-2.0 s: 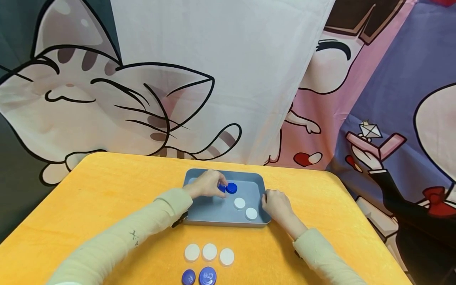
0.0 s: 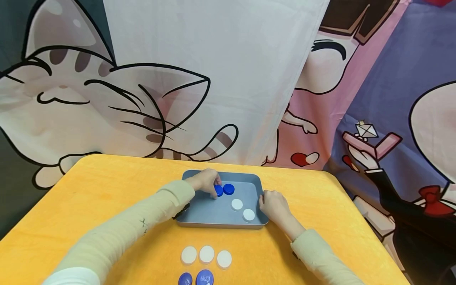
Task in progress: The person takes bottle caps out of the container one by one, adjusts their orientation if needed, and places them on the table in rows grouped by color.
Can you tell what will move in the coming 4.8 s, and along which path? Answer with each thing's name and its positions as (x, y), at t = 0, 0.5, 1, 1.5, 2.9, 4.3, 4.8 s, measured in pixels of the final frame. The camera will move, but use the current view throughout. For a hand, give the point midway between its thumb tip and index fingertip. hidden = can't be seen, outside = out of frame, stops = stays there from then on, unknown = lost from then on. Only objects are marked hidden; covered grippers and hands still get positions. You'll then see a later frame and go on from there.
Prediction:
blue bottle cap: (218, 191) (219, 189) (219, 187) (219, 188) (221, 232) (224, 283) (223, 283)
left hand: (219, 193) (220, 191) (219, 190) (219, 190) (222, 237) outside outside

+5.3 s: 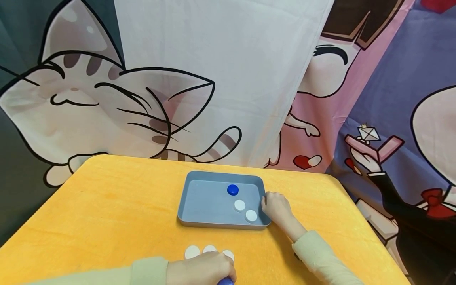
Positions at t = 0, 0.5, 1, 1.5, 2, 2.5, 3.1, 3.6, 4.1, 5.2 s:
left hand: outside (237, 278) (243, 240) (243, 215) (244, 201) (241, 198) (241, 203) (241, 207) (241, 208) (244, 205)

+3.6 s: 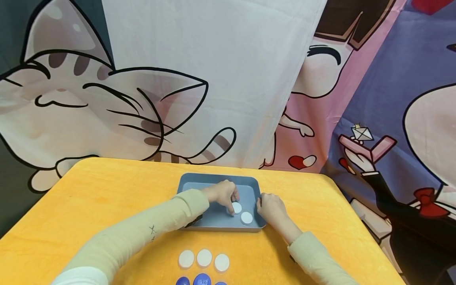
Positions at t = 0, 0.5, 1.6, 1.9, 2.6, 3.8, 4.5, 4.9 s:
white bottle cap: (237, 207) (237, 208) (239, 205) (239, 209) (240, 230) (240, 265) stops
left hand: (236, 210) (236, 211) (239, 207) (239, 212) (242, 234) (243, 270) (244, 266) (246, 250)

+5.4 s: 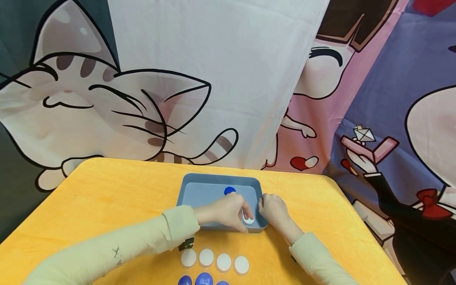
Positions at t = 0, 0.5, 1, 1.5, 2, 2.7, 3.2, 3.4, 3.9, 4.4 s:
left hand: (250, 228) (247, 206) (245, 189) (241, 185) (235, 190) (232, 193) (232, 194) (232, 194) (234, 193) (236, 192)

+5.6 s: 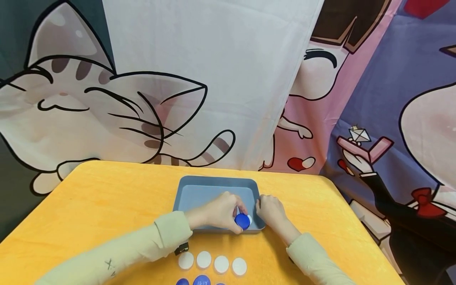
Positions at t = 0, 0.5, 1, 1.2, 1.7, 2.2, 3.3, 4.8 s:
blue bottle cap: (242, 222) (244, 253) (245, 284) outside outside hidden outside outside
left hand: (245, 225) (247, 257) outside outside outside (252, 280) (245, 218) (248, 221)

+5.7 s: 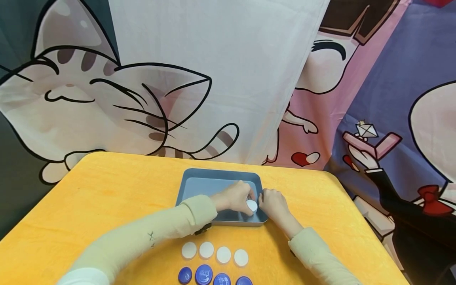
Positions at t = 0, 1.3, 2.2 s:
white bottle cap: (252, 206) (260, 252) (259, 259)
left hand: (253, 210) (263, 257) unknown

